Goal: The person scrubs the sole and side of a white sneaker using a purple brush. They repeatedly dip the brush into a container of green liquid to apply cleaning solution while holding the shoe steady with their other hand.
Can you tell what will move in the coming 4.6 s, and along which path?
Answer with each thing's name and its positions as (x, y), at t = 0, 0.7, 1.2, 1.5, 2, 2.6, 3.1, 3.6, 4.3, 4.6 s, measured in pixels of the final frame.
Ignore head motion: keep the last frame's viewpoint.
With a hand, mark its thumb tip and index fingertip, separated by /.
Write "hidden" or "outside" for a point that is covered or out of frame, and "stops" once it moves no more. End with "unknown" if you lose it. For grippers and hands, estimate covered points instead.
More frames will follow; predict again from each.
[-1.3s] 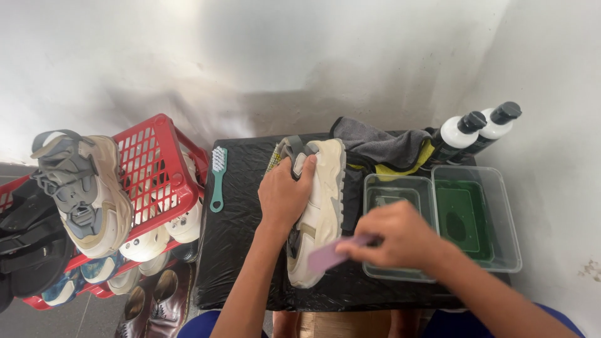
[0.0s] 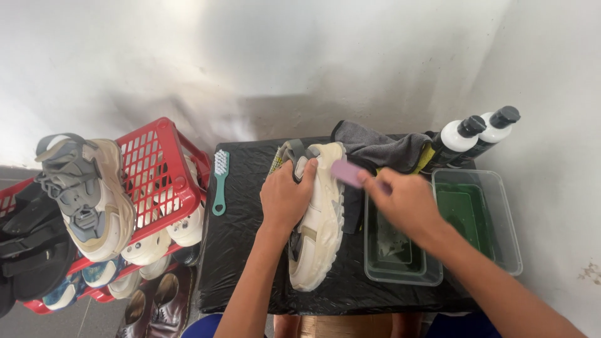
white chunky sneaker: (317, 214) (322, 221) (284, 221) (259, 221) (264, 223) (212, 231) (206, 236) (233, 240) (313, 251) (315, 249)
purple brush: (359, 178) (361, 184) (350, 188) (321, 189) (300, 195) stops
teal brush: (221, 181) (221, 181) (221, 181) (221, 181) (221, 181) hidden hidden (275, 146) (401, 214) (400, 216)
left hand: (315, 162)/(299, 183) (318, 162)/(301, 188) (260, 165)/(257, 192) (239, 166)/(239, 194) (238, 165)/(238, 190) (187, 180)/(188, 206) (180, 185)/(180, 215) (222, 189)/(216, 214) (327, 190)/(296, 213) (329, 182)/(296, 206)
right hand: (357, 184)/(378, 204) (366, 183)/(383, 207) (362, 199)/(355, 194) (337, 190)/(334, 180) (300, 209)/(305, 192) (237, 206)/(236, 195) (229, 185)/(236, 181) (306, 151)/(298, 158) (426, 205)/(416, 207) (425, 209)/(419, 211)

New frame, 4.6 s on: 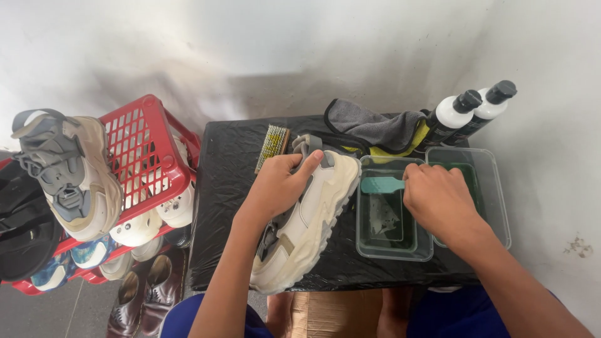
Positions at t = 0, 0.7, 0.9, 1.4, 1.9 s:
teal brush: (393, 185) (401, 190) (396, 170) (352, 172) (352, 169)
left hand: (320, 152)/(287, 177) (312, 152)/(281, 180) (315, 157)/(284, 181) (316, 163)/(302, 191) (307, 159)/(301, 195)
right hand: (418, 180)/(412, 184) (439, 186)/(421, 185) (425, 166)/(413, 173) (362, 174)/(375, 169) (360, 174)/(376, 170)

